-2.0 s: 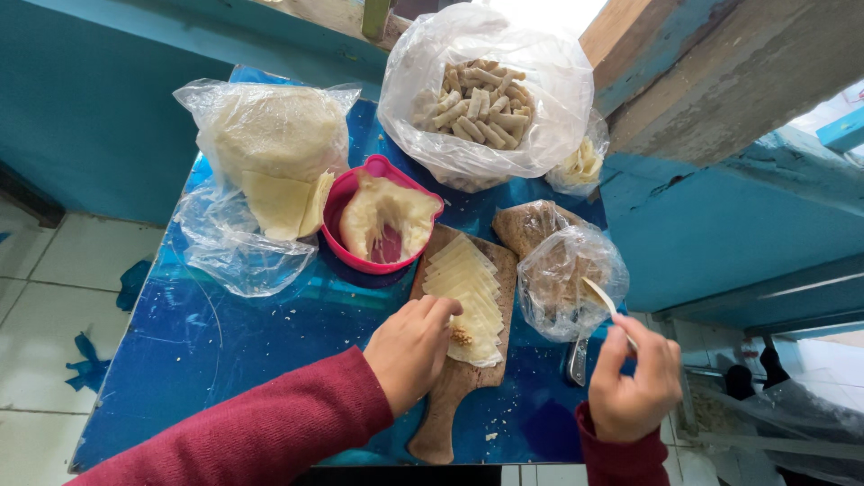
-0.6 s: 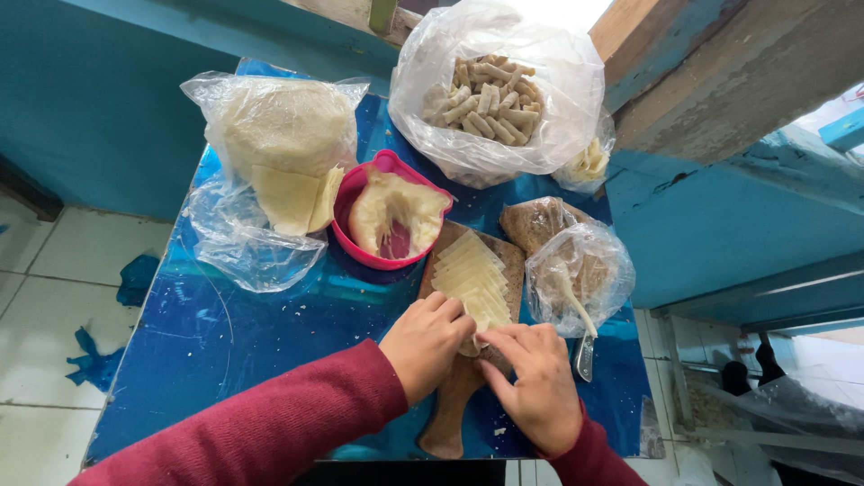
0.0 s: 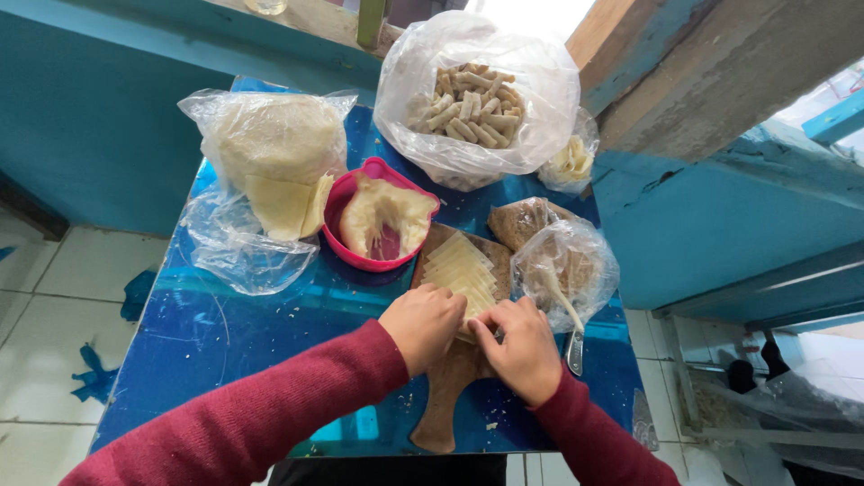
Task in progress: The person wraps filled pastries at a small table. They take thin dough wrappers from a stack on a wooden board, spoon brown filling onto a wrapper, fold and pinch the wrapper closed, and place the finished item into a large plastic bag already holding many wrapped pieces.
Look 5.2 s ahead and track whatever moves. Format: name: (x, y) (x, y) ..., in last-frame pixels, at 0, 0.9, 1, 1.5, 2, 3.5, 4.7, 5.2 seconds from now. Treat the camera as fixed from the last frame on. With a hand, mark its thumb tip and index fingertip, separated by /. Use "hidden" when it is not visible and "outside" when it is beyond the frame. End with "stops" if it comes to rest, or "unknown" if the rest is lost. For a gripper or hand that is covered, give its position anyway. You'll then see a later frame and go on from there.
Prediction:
thin dough wrapper with filling: (467, 328) (465, 319) (464, 318) (467, 318) (465, 316) (465, 310) (462, 298) (498, 312)
left hand: (454, 326)/(451, 318) (443, 322)/(456, 310) (443, 320)/(454, 311) (448, 324)/(451, 318) (446, 318)/(453, 311) (443, 316)/(453, 307) (443, 310)/(457, 291) (481, 325)/(497, 305)
right hand: (474, 327)/(480, 328) (474, 325)/(474, 320) (473, 323)/(476, 315) (471, 321)/(469, 310) (473, 314)/(471, 310) (477, 313)/(472, 307) (478, 316)/(470, 295) (505, 317)/(513, 296)

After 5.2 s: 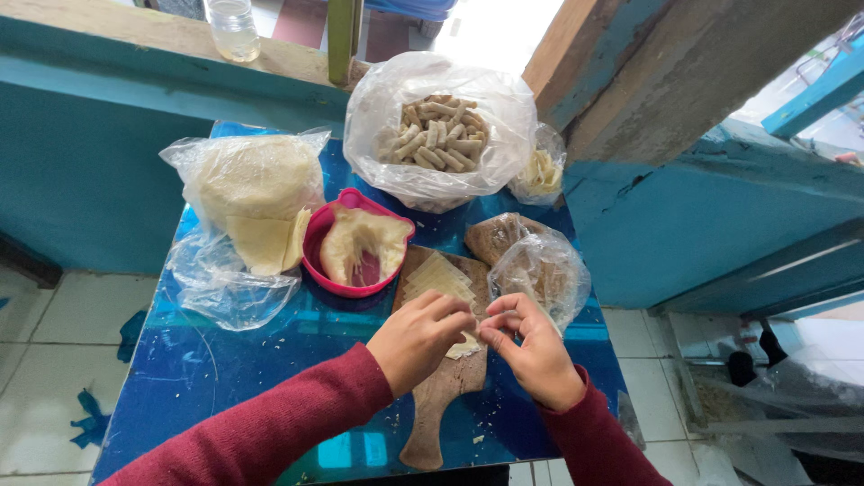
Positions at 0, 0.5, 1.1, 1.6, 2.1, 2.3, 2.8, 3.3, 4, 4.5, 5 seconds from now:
white plastic spoon: (539, 305) (539, 305) (548, 267) (565, 283) (575, 304) (518, 327) (481, 330) (574, 312) (549, 306) stops
thin dough wrapper with filling: (474, 328) (475, 147) hidden hidden hidden hidden hidden hidden hidden hidden hidden
left hand: (458, 342)/(470, 321) (466, 150)/(464, 139) (449, 312)/(440, 307) (431, 324)/(422, 314) (429, 327)/(420, 318) (427, 331)/(417, 320) (424, 329)/(415, 319) (438, 324)/(438, 305) (439, 326)/(444, 309) (434, 325)/(441, 309) (427, 339)/(441, 323)
right hand: (482, 332)/(489, 311) (546, 340)/(568, 311) (554, 283)/(553, 267) (562, 273)/(554, 271) (617, 307)/(602, 304) (559, 325)/(544, 322) (505, 336)/(499, 331) (602, 315)/(595, 312) (468, 339)/(476, 335) (464, 334)/(473, 318) (482, 323)/(484, 301)

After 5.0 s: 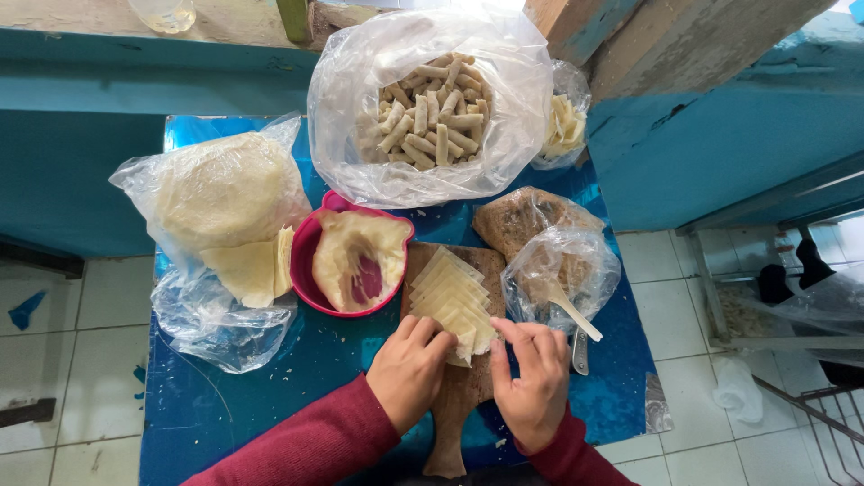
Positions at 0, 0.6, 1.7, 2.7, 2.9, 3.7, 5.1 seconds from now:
thin dough wrapper with filling: (466, 343) (462, 341) (460, 338) (458, 334) (457, 330) (459, 322) (450, 311)
left hand: (439, 359)/(452, 342) (448, 359)/(448, 344) (454, 347)/(446, 340) (435, 343)/(446, 334) (434, 329)/(439, 326) (436, 340)/(443, 323) (441, 324)/(439, 292)
right hand: (497, 342)/(498, 320) (474, 344)/(473, 336) (465, 337)/(469, 335) (468, 338)/(467, 333) (470, 332)/(471, 325) (470, 324)/(462, 317) (474, 322)/(459, 299)

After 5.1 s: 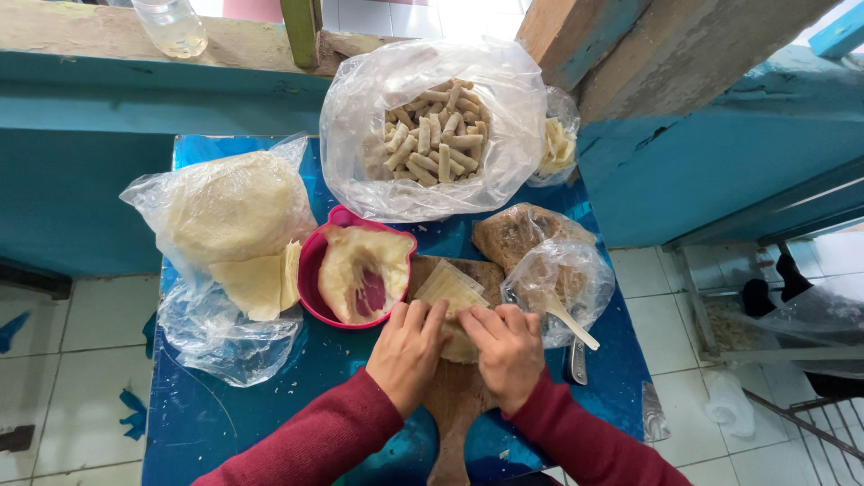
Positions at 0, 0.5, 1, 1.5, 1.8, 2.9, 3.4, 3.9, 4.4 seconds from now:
white plastic spoon: (568, 320) (568, 320) (568, 320) (574, 303) (582, 295) (495, 352) (567, 307) (559, 316) (559, 316)
thin dough wrapper with filling: (452, 323) (481, 322) (504, 222) hidden hidden hidden hidden hidden hidden
left hand: (444, 334)/(443, 303) (465, 345)/(473, 312) (458, 244)/(482, 199) (470, 329)/(464, 302) (433, 349)/(422, 341) (436, 346)/(424, 338) (448, 343)/(447, 338) (461, 346)/(468, 316) (447, 353)/(465, 331)
right hand: (476, 333)/(462, 310) (493, 324)/(493, 302) (586, 332)/(607, 310) (570, 310)/(570, 296) (601, 294)/(586, 288) (504, 365)/(497, 350) (569, 330)/(570, 316) (489, 346)/(494, 336) (485, 340)/(483, 329)

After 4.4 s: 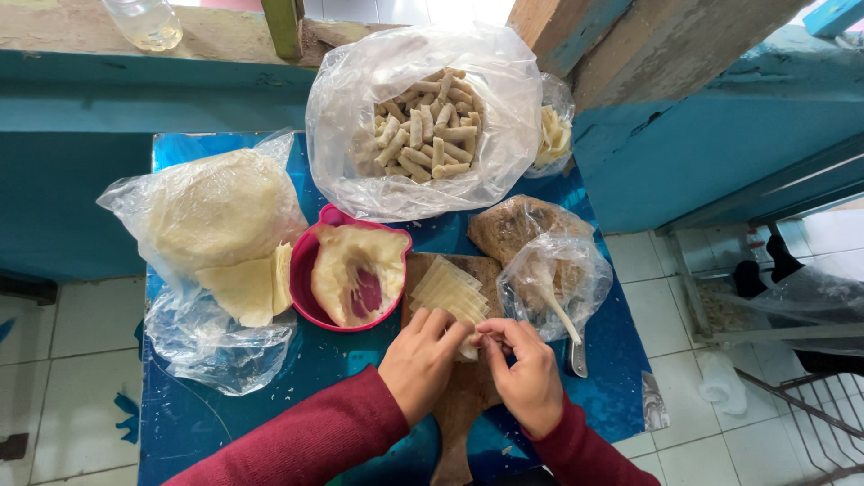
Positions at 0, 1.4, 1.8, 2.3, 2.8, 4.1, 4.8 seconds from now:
thin dough wrapper with filling: (471, 340) (464, 332) (461, 328) (463, 332) (460, 324) (456, 312) (480, 308)
left hand: (446, 353)/(465, 330) (443, 347)/(451, 333) (437, 343)/(451, 327) (443, 345)/(449, 333) (437, 339)/(446, 325) (436, 330)/(444, 305) (474, 328)/(472, 293)
right hand: (485, 338)/(482, 327) (479, 337)/(470, 327) (477, 328)/(471, 326) (476, 335)/(468, 326) (475, 322)/(466, 315) (473, 322)/(460, 301) (499, 310)/(495, 290)

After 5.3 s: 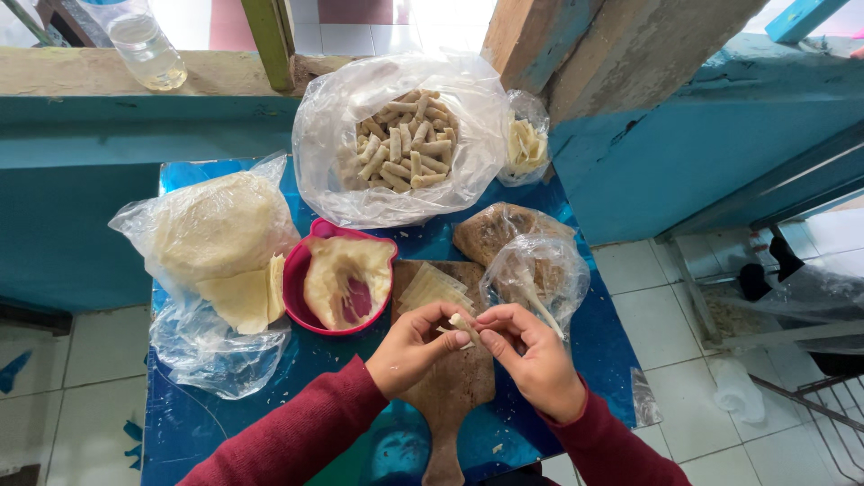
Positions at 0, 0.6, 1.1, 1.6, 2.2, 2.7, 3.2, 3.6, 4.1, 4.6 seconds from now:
thin dough wrapper with filling: (464, 327) (154, 272) (133, 304) (234, 282) (384, 292) (403, 303) (412, 313) (422, 319) (429, 337) (430, 331)
left hand: (464, 339)/(472, 324) (169, 293)/(141, 254) (162, 329)/(119, 292) (239, 301)/(233, 264) (379, 303)/(397, 284) (399, 316)/(414, 305) (404, 323)/(420, 312) (415, 330)/(433, 317) (424, 339)/(437, 335) (422, 336)/(428, 337)
right hand: (486, 337)/(481, 322) (352, 359)/(330, 303) (347, 351)/(338, 305) (345, 344)/(344, 305) (431, 344)/(406, 312) (465, 330)/(418, 320) (473, 348)/(424, 332) (482, 345)/(435, 329) (503, 342)/(440, 345) (511, 325)/(437, 328)

